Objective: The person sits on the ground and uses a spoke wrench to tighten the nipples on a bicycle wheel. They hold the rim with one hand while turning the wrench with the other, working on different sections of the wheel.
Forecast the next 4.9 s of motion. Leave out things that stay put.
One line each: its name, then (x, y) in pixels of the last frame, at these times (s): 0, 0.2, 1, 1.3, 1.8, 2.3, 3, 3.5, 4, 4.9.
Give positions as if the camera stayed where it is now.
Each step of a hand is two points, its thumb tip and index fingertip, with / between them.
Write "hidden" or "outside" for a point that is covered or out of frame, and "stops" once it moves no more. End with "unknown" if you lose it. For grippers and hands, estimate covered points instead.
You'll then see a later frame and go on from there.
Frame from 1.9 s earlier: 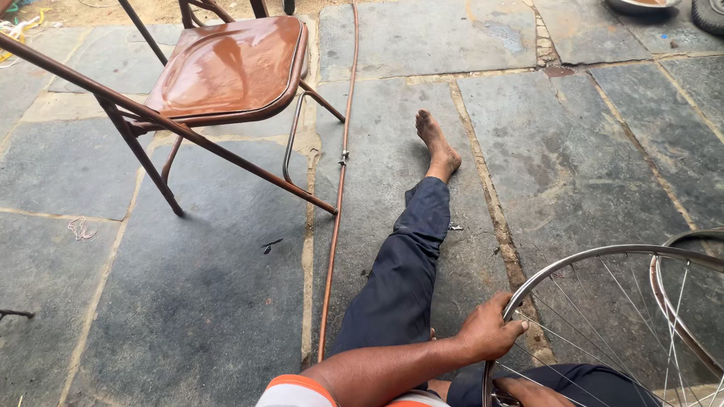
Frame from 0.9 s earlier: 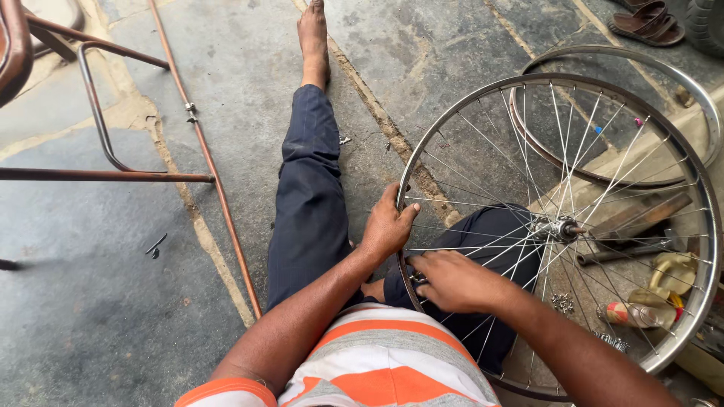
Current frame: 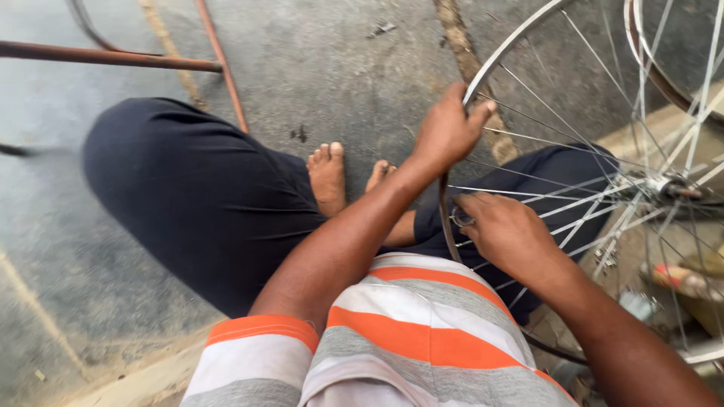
spoked bicycle wheel: (662, 189) (633, 183) (636, 173) (639, 172) (639, 171) (636, 186) (642, 182) (633, 173) (636, 167) (638, 164)
round metal spoke wrench: (462, 216) (459, 217) (451, 220) (452, 217) (455, 213) (444, 213) (448, 209) (470, 187) (444, 173) (445, 182)
left hand: (490, 102)/(467, 91) (485, 98)/(463, 89) (478, 94)/(462, 83) (476, 95)/(458, 87) (476, 94)/(458, 90) (482, 91)/(464, 74) (489, 78)/(471, 63) (482, 80)/(464, 67) (480, 74)/(464, 72) (486, 73)/(471, 82)
right hand: (464, 229)/(463, 204) (453, 215)/(455, 213) (453, 229)/(450, 199) (455, 216)/(457, 206) (459, 227)/(461, 203) (455, 230)/(451, 211) (451, 219)/(452, 200) (473, 206)/(472, 198) (449, 167)/(453, 162) (444, 191)/(454, 166)

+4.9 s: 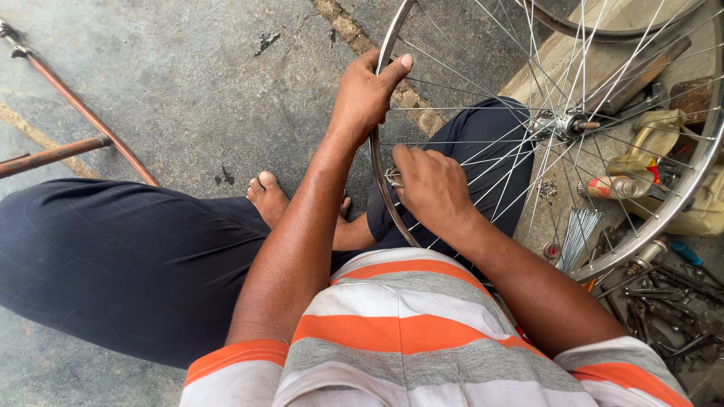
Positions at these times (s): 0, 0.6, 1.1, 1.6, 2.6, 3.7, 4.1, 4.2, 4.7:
left hand: (410, 60)/(399, 71) (409, 66)/(398, 72) (410, 65)/(397, 76) (411, 66)/(395, 78) (406, 68)/(394, 82) (406, 76)/(392, 85) (411, 75)/(394, 83) stops
right hand: (396, 185)/(400, 159) (400, 187)/(402, 166) (399, 177)/(402, 164) (401, 185)/(407, 166) (402, 191)/(402, 182) (401, 192)/(404, 176) (397, 185)/(402, 169) (399, 194)/(404, 172) (398, 181)/(401, 167)

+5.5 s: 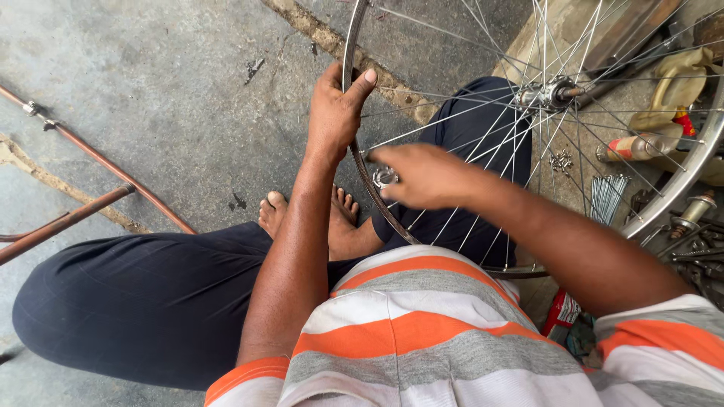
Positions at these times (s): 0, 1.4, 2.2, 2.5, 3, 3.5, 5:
spoked bicycle wheel: (550, 94) (558, 98) (556, 94) (557, 91) (559, 95) (552, 89) (546, 75)
left hand: (377, 70)/(365, 77) (387, 76)/(374, 86) (386, 75)/(371, 88) (383, 76)/(369, 89) (384, 77)/(368, 91) (380, 75)/(366, 89) (376, 73)/(365, 78)
right hand: (385, 187)/(377, 156) (397, 188)/(396, 173) (390, 176)/(388, 166) (396, 186)/(399, 168) (398, 190)/(387, 165) (391, 175)/(389, 169) (394, 177)/(385, 162)

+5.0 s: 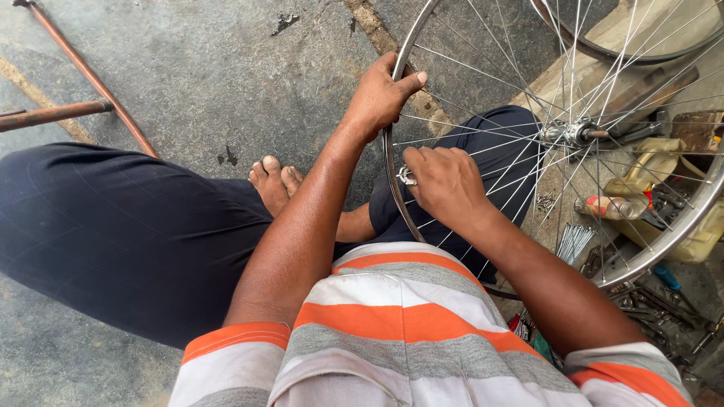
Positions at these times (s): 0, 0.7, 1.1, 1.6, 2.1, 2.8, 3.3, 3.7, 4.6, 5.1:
right hand: (412, 181)/(411, 163) (412, 189)/(417, 168) (413, 189)/(417, 165) (414, 187)/(417, 160) (413, 183)/(417, 159) (414, 164)/(415, 157) (409, 175)/(409, 167) (414, 185)/(416, 163) (407, 181)/(407, 165) (415, 189)/(408, 166)

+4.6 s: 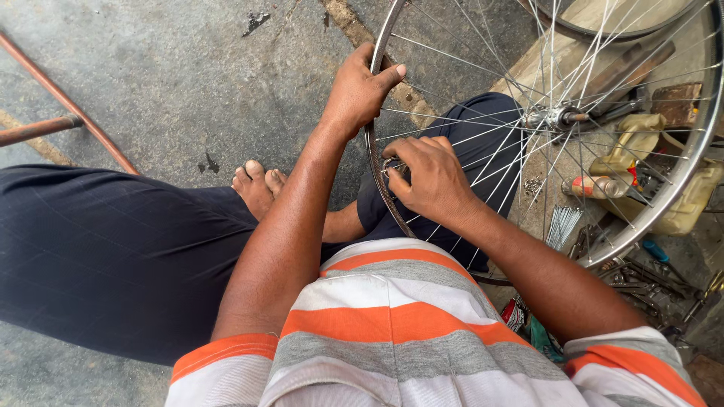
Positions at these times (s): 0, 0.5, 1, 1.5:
right hand: (392, 172)/(391, 156) (400, 180)/(392, 157) (410, 171)/(408, 159) (403, 174)/(396, 158)

